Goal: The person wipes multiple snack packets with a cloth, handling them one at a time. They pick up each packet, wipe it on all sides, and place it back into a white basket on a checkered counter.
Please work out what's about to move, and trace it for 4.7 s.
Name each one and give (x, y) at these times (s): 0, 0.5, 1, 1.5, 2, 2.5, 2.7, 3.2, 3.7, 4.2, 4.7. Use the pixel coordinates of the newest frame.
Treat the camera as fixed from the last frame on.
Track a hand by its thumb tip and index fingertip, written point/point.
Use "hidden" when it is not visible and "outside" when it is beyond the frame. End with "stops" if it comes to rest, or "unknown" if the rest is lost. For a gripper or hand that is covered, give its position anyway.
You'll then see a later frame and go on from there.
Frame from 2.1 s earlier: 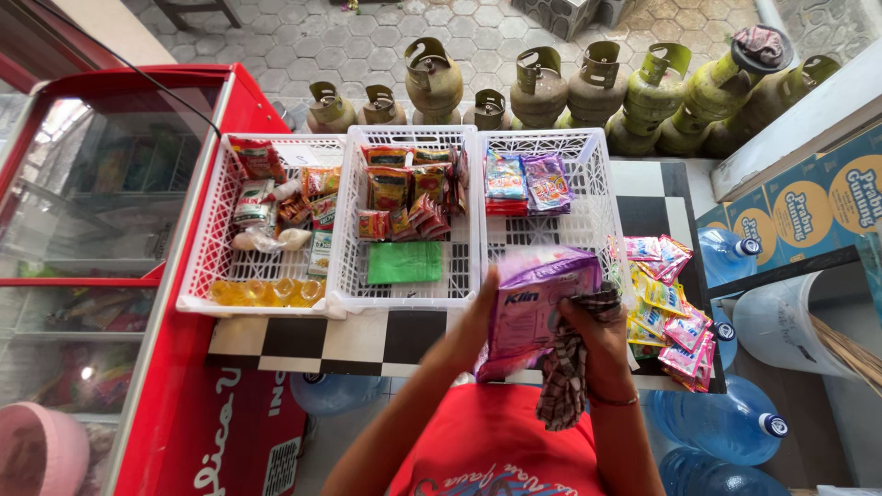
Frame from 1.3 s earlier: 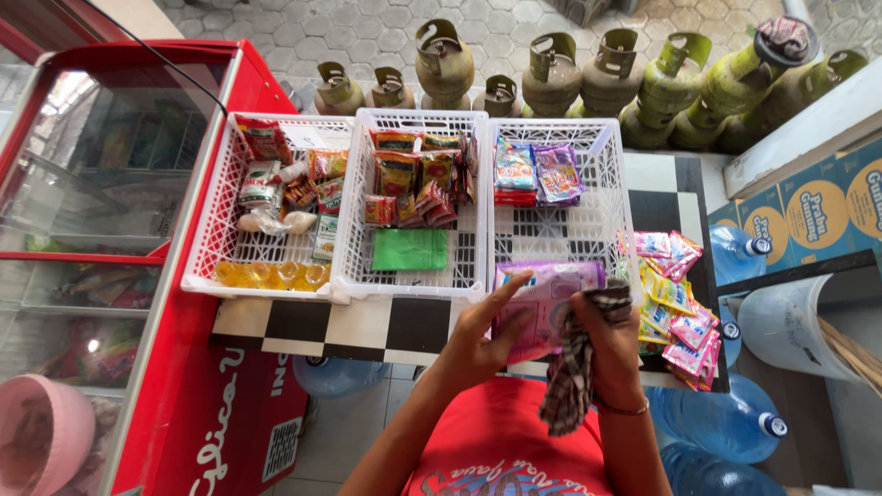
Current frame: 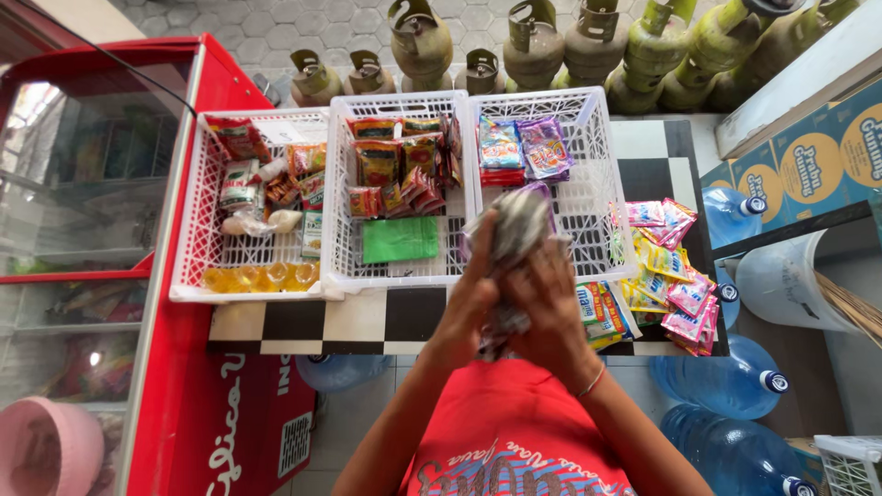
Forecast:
purple Klin sachet strip: (517, 241) (504, 278) (536, 277) (509, 259) (498, 217) (470, 225) (496, 242) (518, 228) (505, 311) (488, 258) (522, 318)
checkered cloth: (513, 248) (535, 333) (580, 335) (651, 243) (510, 256) (494, 282) (526, 372) (506, 279) (537, 260) (568, 319) (605, 342)
left hand: (486, 281)/(490, 212) (510, 274)/(452, 213) (520, 314)/(519, 272) (480, 239)/(487, 226) (458, 217)/(502, 212) (411, 213)/(453, 202) (443, 221)/(488, 208) (471, 232)/(513, 237) (489, 243)/(531, 242) (439, 219)/(459, 249) (494, 257)/(464, 195)
right hand: (494, 312)/(506, 263) (532, 313)/(532, 290) (580, 282)/(573, 259) (651, 259)/(702, 226) (481, 334)/(480, 279) (509, 339)/(483, 310) (548, 356)/(515, 321) (467, 339)/(503, 264) (540, 274)/(540, 245) (549, 320)/(545, 301) (597, 333)/(606, 317)

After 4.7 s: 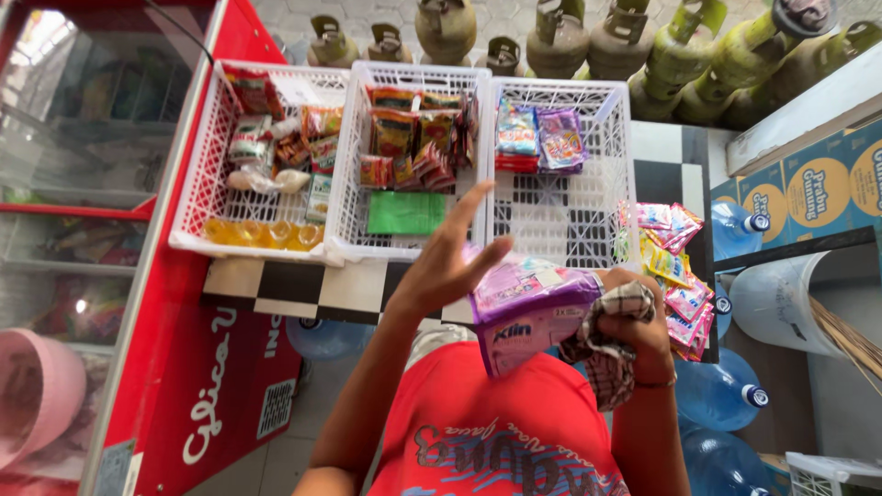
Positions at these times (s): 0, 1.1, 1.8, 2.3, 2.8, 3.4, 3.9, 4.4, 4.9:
purple Klin sachet strip: (531, 306) (444, 187) (428, 266) (418, 198) (425, 183) (447, 256) (455, 237) (443, 192) (443, 200)
checkered cloth: (611, 338) (442, 238) (463, 217) (450, 305) (481, 323) (573, 332) (611, 340) (431, 232) (442, 253)
left hand: (513, 239)/(490, 174) (404, 207)/(434, 178) (430, 238)/(478, 241) (366, 177)/(417, 178) (389, 145)/(397, 187) (355, 304)/(440, 205) (425, 252)/(467, 227) (409, 213)/(467, 218) (403, 201)/(456, 205)
right hand: (604, 328)/(614, 314) (406, 288)/(428, 229) (447, 245)/(469, 203) (470, 308)/(472, 260) (482, 297)/(481, 253) (544, 300)/(538, 255) (574, 263)/(594, 223) (410, 274)/(418, 232) (432, 286)/(421, 267)

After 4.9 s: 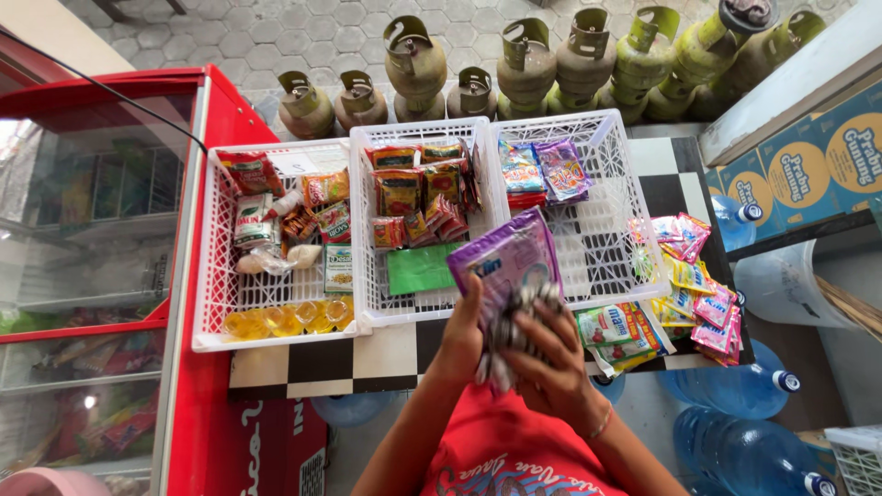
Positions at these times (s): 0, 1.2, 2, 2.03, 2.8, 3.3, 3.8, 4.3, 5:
purple Klin sachet strip: (507, 269) (544, 387) (532, 343) (527, 343) (500, 269) (474, 276) (499, 295) (629, 310) (616, 333)
checkered cloth: (521, 324) (623, 406) (652, 351) (670, 344) (503, 294) (552, 346) stops
left hand: (470, 279)/(518, 269) (511, 470)/(538, 304) (521, 348)/(541, 312) (515, 341)/(534, 306) (479, 283)/(508, 257) (412, 257)/(438, 234) (448, 266)/(475, 259) (560, 361)/(552, 297) (620, 346)/(583, 335)
right hand: (521, 361)/(509, 346) (644, 362)/(606, 334) (658, 302)/(635, 297) (676, 295)/(654, 288) (509, 336)/(506, 306) (564, 338)/(562, 320) (571, 327)/(570, 297) (672, 287)/(673, 267) (617, 334)/(614, 324)

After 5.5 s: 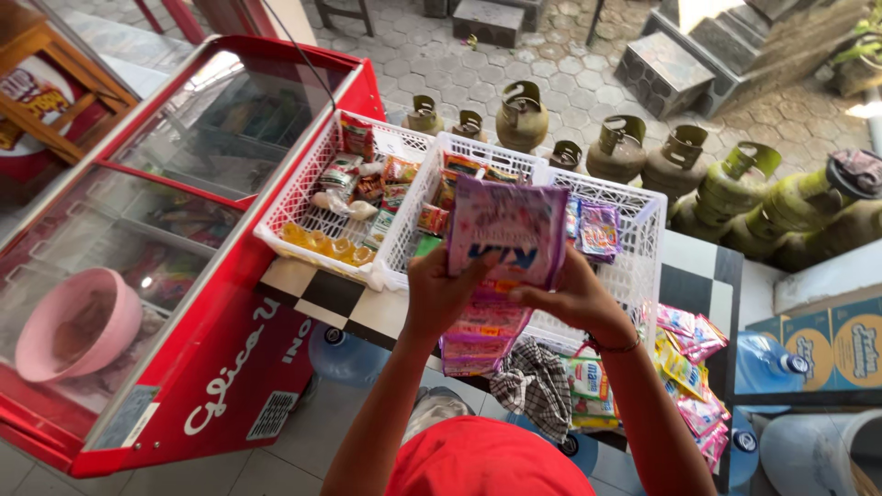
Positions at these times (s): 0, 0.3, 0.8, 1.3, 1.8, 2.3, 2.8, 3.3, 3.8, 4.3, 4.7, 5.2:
purple Klin sachet strip: (504, 245) (469, 231) (435, 238) (439, 215) (463, 211) (460, 212) (464, 230) (451, 231) (461, 205) (441, 236) (445, 227) (474, 228)
left hand: (490, 256)/(486, 243) (449, 265)/(440, 232) (390, 192)/(429, 208) (432, 214)/(442, 195) (442, 199)/(446, 178) (443, 194)/(447, 181) (429, 178)/(413, 138) (445, 233)/(442, 201) (420, 212)/(433, 166) (408, 203)/(455, 234) (422, 223)/(450, 245) (432, 269)/(441, 237)
right hand: (523, 281)/(522, 249) (493, 241)/(489, 224) (475, 245)/(451, 235) (466, 214)/(455, 175) (461, 259)/(464, 245) (467, 250)/(506, 216) (485, 248)/(493, 232) (490, 231)/(526, 193) (461, 250)/(487, 218) (451, 265)/(443, 215) (459, 263)/(449, 211) (483, 242)/(507, 218)

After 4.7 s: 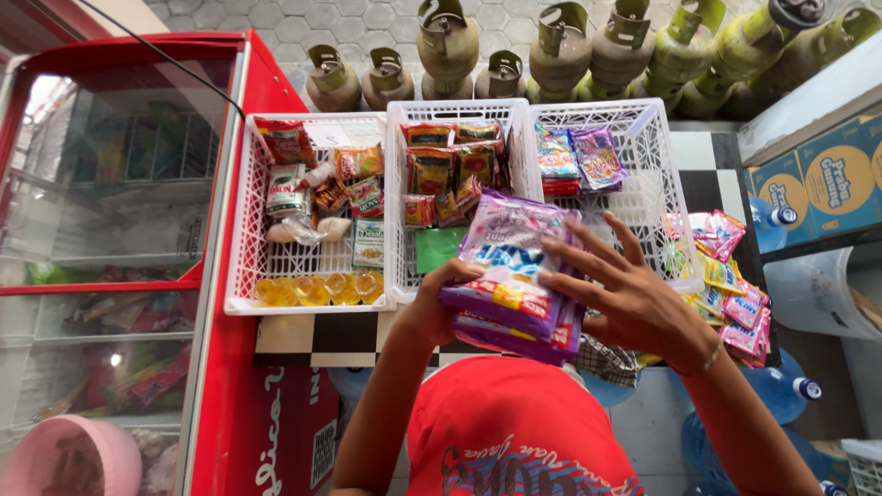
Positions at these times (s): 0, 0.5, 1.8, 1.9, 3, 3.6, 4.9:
purple Klin sachet strip: (514, 273) (554, 267) (572, 319) (590, 305) (553, 207) (563, 203) (563, 214)
checkered cloth: (606, 361) (606, 361) (606, 361) (606, 361) (606, 361) (606, 361) (572, 407)
left hand: (473, 267)/(507, 275) (524, 331)/(513, 286) (564, 304)/(553, 298) (586, 289)/(568, 279) (578, 251)/(573, 214) (601, 239)/(589, 210) (514, 389)/(512, 373)
right hand: (564, 322)/(542, 274) (572, 281)/(595, 246) (599, 331)/(612, 306) (622, 311)/(626, 294) (581, 209)/(586, 188) (671, 291)/(676, 287) (593, 399)/(584, 381)

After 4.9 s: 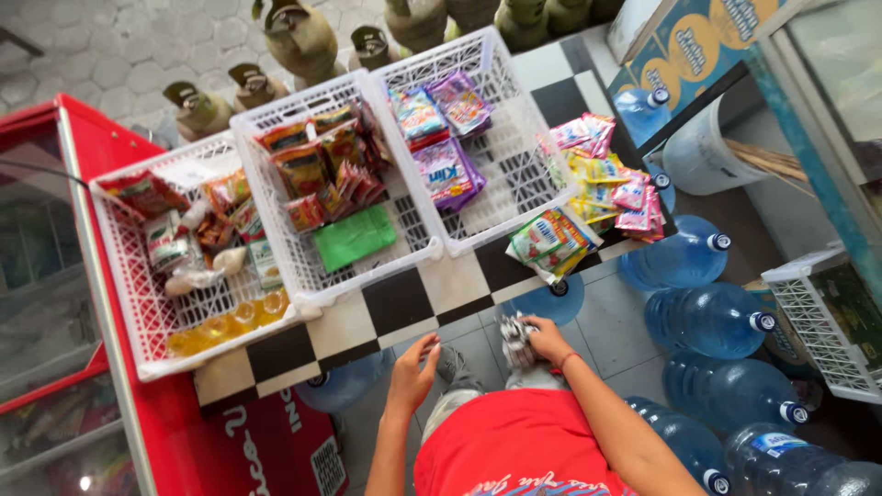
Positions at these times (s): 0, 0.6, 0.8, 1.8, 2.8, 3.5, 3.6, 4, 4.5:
checkered cloth: (515, 339) (620, 258) (610, 244) (660, 248) (671, 277) (549, 222) (547, 230) (585, 209) (417, 251)
yellow and blue sachet strip: (569, 241) (558, 234) (545, 234) (580, 236) (575, 297) (444, 239) (424, 242) (428, 277) (415, 203)
green sachets: (540, 238) (533, 240) (520, 245) (518, 251) stops
left hand: (437, 348)/(433, 334) (583, 248)/(568, 215) (570, 257)/(557, 227) (553, 240)/(525, 237) (599, 266)/(587, 244) (442, 262)/(414, 229) (419, 265)/(398, 237) (370, 291)/(369, 272) (363, 261)/(382, 228)
right hand: (516, 326)/(506, 314) (605, 219)/(605, 220) (589, 216)/(588, 217) (654, 211)/(620, 211) (643, 252)/(630, 258) (579, 213)/(562, 208) (563, 214)/(548, 206) (484, 241)/(486, 209) (411, 324)/(393, 289)

